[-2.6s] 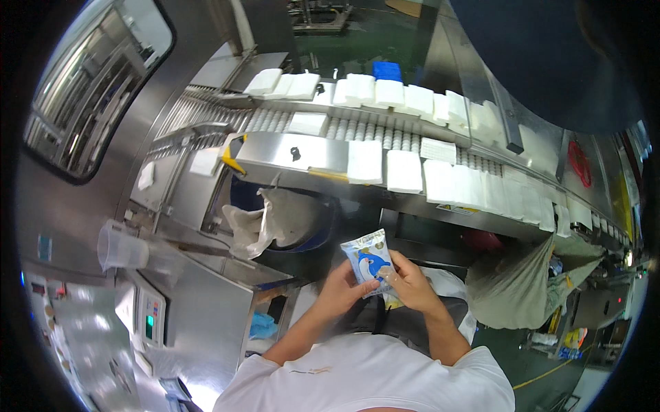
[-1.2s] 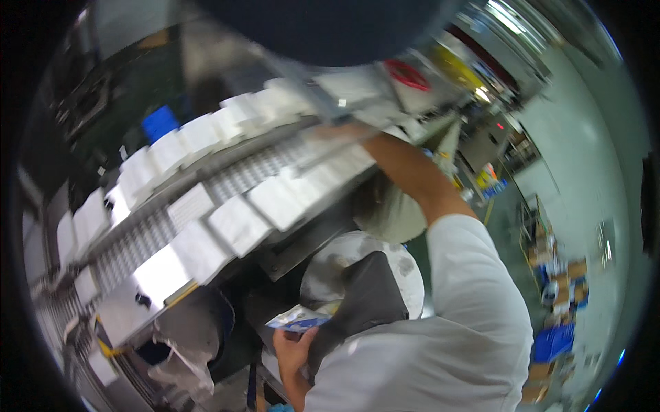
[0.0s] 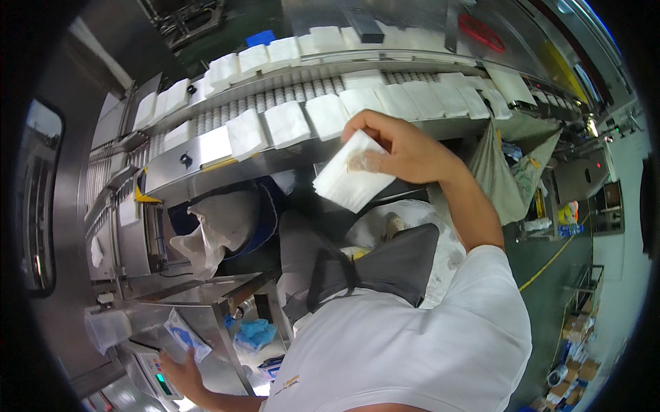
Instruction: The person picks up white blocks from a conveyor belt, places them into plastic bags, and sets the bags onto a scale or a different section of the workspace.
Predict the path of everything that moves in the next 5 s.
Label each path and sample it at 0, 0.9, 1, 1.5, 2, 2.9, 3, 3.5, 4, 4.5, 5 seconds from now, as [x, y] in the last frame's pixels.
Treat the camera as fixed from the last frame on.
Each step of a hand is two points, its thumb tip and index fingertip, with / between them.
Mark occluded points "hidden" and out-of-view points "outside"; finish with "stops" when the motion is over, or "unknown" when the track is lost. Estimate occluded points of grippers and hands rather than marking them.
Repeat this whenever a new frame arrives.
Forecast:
white stack of folded wipes: [354, 172] [353, 224] [355, 224] [358, 225] [359, 219] [344, 232] [342, 232] [335, 78] hidden hidden hidden
left hand: [189, 353]/[166, 347] [338, 229]/[338, 206] [343, 234]/[341, 206] [356, 226]/[352, 208] [368, 239]/[357, 204] [339, 243]/[333, 220] [336, 243]/[331, 221] [284, 212]/[270, 186] [304, 242]/[296, 224] [319, 256]/[309, 246] [328, 261]/[316, 247]
right hand: [358, 167]/[346, 145] [364, 197]/[351, 179] [366, 202]/[352, 182] [363, 215]/[362, 199] [368, 223]/[370, 211] [349, 223]/[345, 198] [347, 224]/[342, 201] [350, 62]/[353, 66] [376, 82]/[378, 73] [285, 186]/[270, 138] [266, 168]/[234, 130]

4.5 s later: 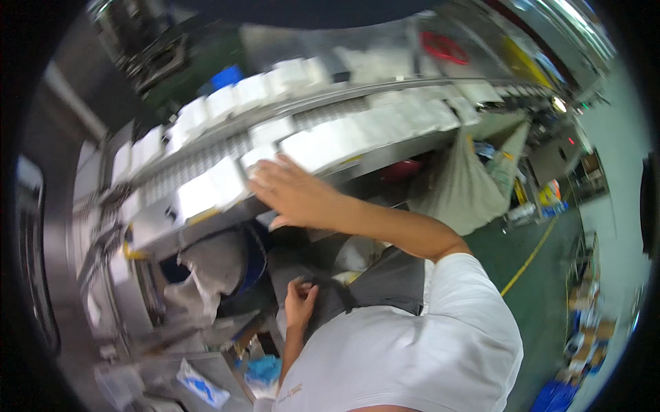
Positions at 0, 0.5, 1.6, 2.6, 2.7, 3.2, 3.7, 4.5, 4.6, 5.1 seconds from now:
white stack of folded wipes: [228, 180] [227, 185] [305, 275] [314, 280] [309, 280] [302, 288] [308, 321] [357, 278] [353, 279] [349, 274]
left hand: [315, 288]/[303, 279] [326, 292]/[312, 280] [296, 280]/[283, 268] [314, 286]/[295, 272] [307, 284]/[289, 272] [299, 297]/[277, 283] [301, 321]/[282, 304] [352, 294]/[335, 269] [351, 295]/[333, 270] [350, 293]/[328, 262]
right hand: [275, 227]/[255, 181] [253, 211]/[218, 176] [312, 273]/[305, 250] [326, 264]/[322, 260] [322, 262]/[316, 259] [316, 273]/[311, 263] [320, 320]/[312, 303] [357, 288]/[355, 270] [355, 288]/[352, 271] [353, 279]/[350, 263]

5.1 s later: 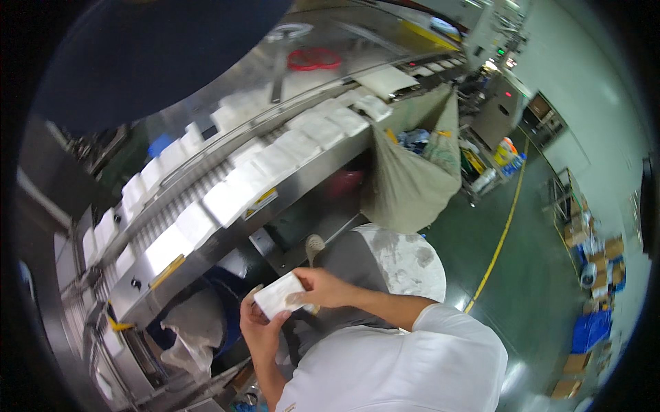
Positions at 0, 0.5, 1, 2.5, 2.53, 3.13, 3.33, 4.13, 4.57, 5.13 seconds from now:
white stack of folded wipes: [279, 296] [263, 269] [181, 201] [175, 180] [172, 177] [171, 186] [154, 205] [203, 186] hidden hidden
left hand: [289, 314]/[261, 290] [269, 314]/[234, 292] [273, 315]/[259, 309] [265, 315]/[256, 309] stops
right hand: [290, 300]/[284, 286] [256, 263]/[249, 252] [184, 190]/[187, 179] [167, 177]/[182, 169] [163, 170]/[180, 167] [172, 171]/[171, 175] [153, 191]/[156, 194] [152, 220]/[155, 212] [152, 228]/[154, 221] [162, 212]/[162, 206]

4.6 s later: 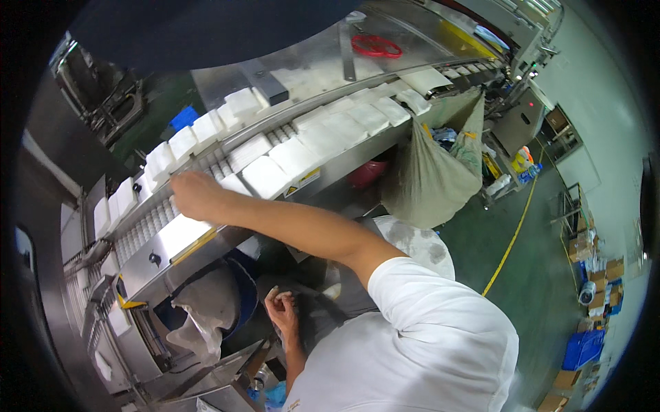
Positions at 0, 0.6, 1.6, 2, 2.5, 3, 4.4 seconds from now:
blue and white wipes packet: outside outside outside outside outside outside [307, 314]
left hand: [285, 296]/[277, 289] [288, 294]/[280, 288] [277, 297]/[272, 294] [282, 296]/[276, 291] [283, 296]/[275, 291] [261, 350]/[249, 345] [320, 329]/[299, 302]
right hand: [179, 198]/[181, 191] [195, 181]/[194, 175] [270, 304]/[263, 299] [275, 307]/[267, 304] [289, 320]/[279, 315] [303, 317]/[293, 311] [313, 304]/[314, 301]

